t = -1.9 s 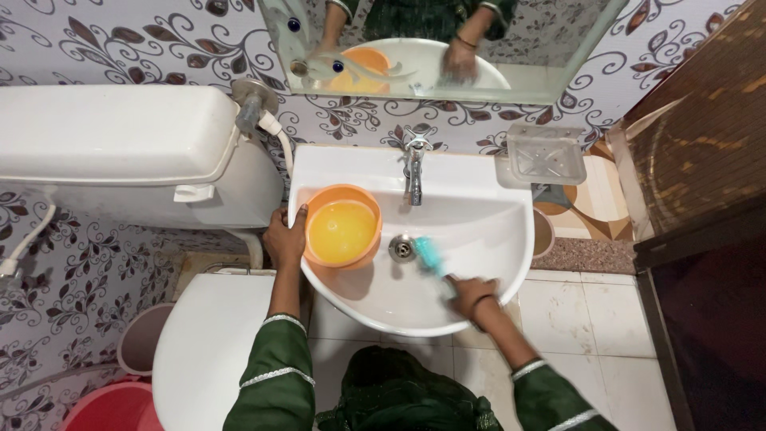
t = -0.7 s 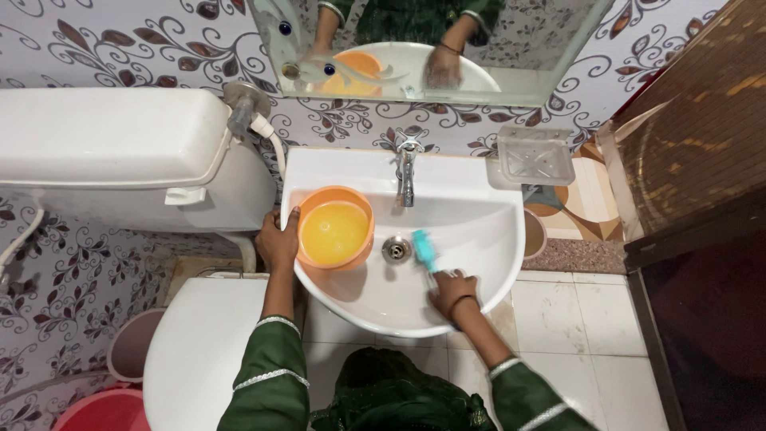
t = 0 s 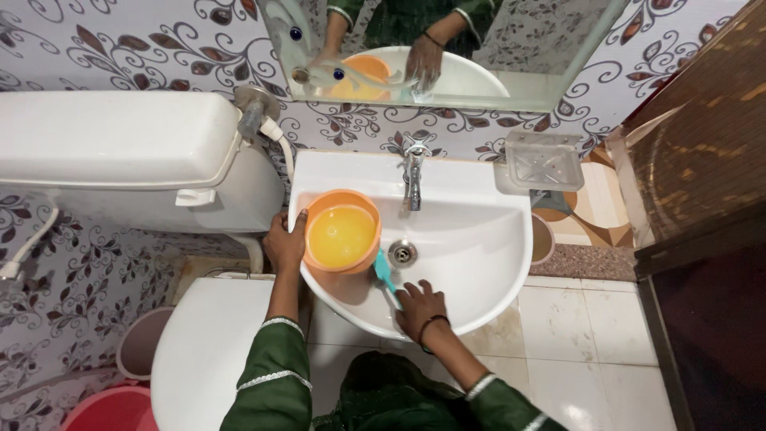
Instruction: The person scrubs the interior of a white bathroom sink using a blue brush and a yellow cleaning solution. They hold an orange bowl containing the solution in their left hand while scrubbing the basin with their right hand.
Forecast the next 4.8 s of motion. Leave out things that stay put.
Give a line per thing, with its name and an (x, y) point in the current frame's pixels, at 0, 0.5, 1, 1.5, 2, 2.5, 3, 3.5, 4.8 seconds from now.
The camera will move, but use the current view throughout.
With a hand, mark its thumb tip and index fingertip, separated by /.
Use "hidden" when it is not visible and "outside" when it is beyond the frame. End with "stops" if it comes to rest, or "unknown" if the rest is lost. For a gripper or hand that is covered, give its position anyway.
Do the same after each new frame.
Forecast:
turquoise scrub brush: (390, 289) (389, 288) (390, 287) (391, 288) (390, 293) (390, 293) (395, 290) (411, 284) (433, 281)
right hand: (402, 316)/(405, 296) (401, 318)/(396, 295) (402, 319)/(395, 293) (409, 317)/(402, 289) (405, 321)/(394, 311) (402, 319)/(401, 314) (401, 321)/(401, 316) (412, 314)/(414, 309) (430, 316)/(434, 307)

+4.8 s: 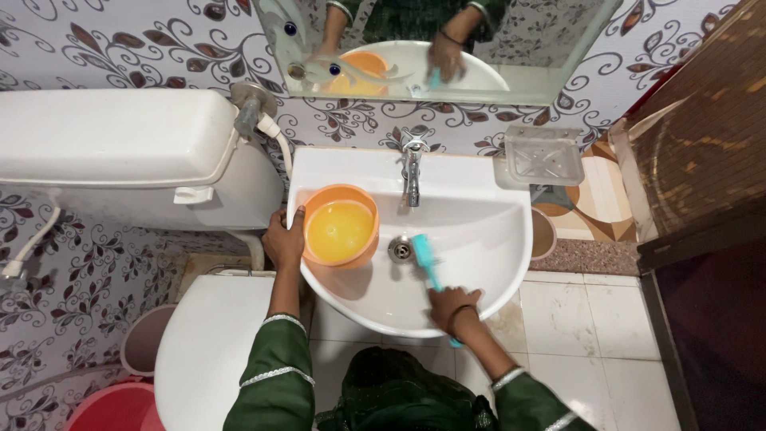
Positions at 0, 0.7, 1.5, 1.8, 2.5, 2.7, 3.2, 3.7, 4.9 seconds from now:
turquoise scrub brush: (432, 277) (465, 263) (392, 291) (449, 266) (397, 287) (450, 277) (432, 282) (412, 289) (458, 268)
right hand: (429, 311)/(433, 302) (458, 298)/(460, 289) (407, 313)/(397, 283) (458, 289)/(456, 261) (415, 311)/(408, 287) (461, 304)/(458, 276) (442, 305)/(437, 277) (424, 312)/(420, 285) (464, 294)/(462, 268)

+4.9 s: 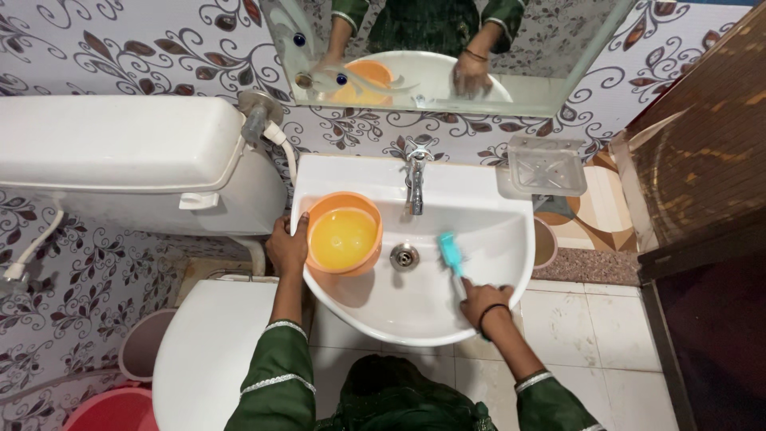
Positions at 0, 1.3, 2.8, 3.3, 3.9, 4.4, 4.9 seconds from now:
turquoise scrub brush: (458, 277) (399, 294) (450, 276) (462, 269) (423, 288) (429, 286) (437, 280)
right hand: (464, 303)/(463, 277) (408, 318)/(407, 296) (456, 304)/(454, 277) (466, 299)/(465, 274) (428, 311)/(428, 282) (434, 309)/(434, 282) (440, 305)/(441, 277)

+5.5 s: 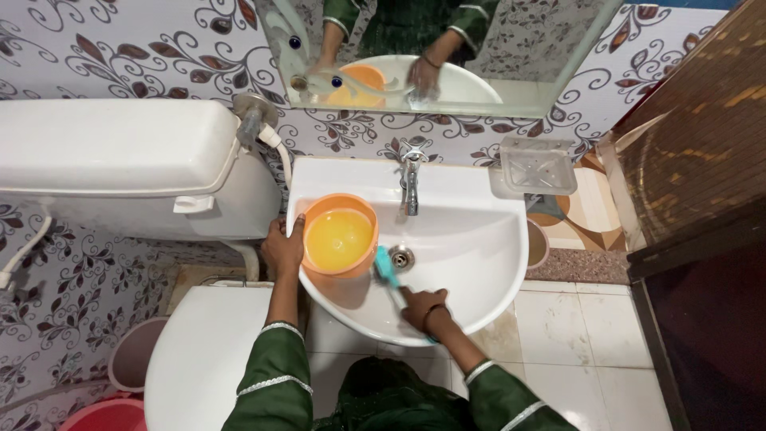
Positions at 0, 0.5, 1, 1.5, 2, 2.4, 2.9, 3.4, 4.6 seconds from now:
turquoise scrub brush: (396, 287) (407, 287) (409, 287) (413, 285) (427, 284) (462, 266) (454, 273) (451, 276) (437, 279)
right hand: (406, 312)/(402, 287) (417, 310)/(416, 285) (413, 309)/(413, 282) (421, 308)/(420, 281) (432, 307)/(431, 281) (462, 300)/(460, 274) (462, 301)/(459, 275) (457, 305)/(455, 279) (445, 305)/(442, 282)

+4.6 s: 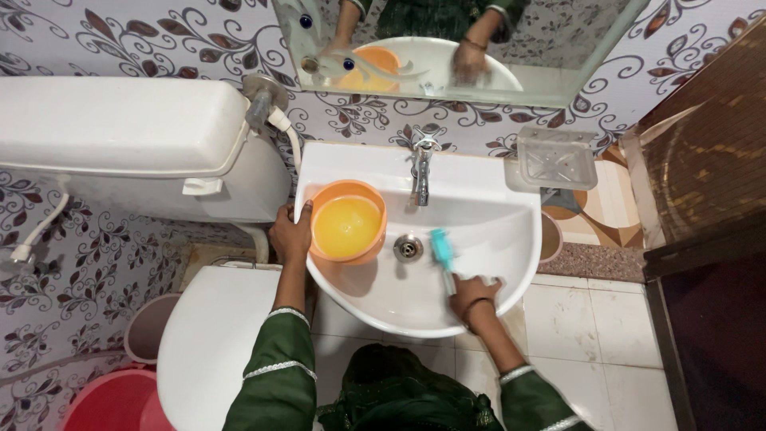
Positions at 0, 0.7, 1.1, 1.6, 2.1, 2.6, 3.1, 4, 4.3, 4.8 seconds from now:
turquoise scrub brush: (448, 271) (392, 290) (405, 279) (424, 278) (438, 274) (452, 272) (450, 274) (461, 274) (398, 289) (391, 293)
right hand: (455, 298)/(452, 274) (402, 314)/(398, 289) (416, 306)/(412, 278) (432, 305)/(430, 277) (446, 298)/(441, 270) (457, 300)/(455, 271) (458, 300)/(454, 273) (466, 302)/(464, 273) (412, 317)/(407, 290) (397, 317)/(396, 289)

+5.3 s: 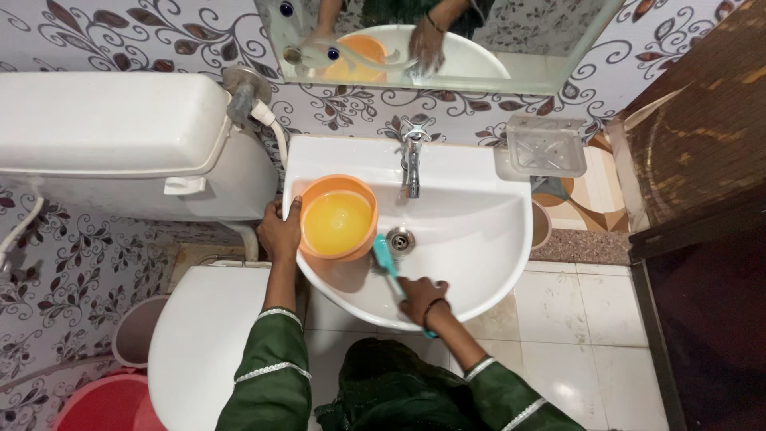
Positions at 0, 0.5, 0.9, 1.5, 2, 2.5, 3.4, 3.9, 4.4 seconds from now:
turquoise scrub brush: (394, 275) (403, 274) (459, 253) (437, 262) (449, 255) (465, 249) (402, 275) (398, 279) (390, 283)
right hand: (406, 305)/(399, 280) (417, 302)/(411, 276) (467, 285)/(464, 258) (446, 287)/(441, 261) (454, 284)/(452, 257) (467, 285)/(466, 258) (417, 303)/(409, 277) (412, 306)/(406, 281) (404, 310)/(398, 285)

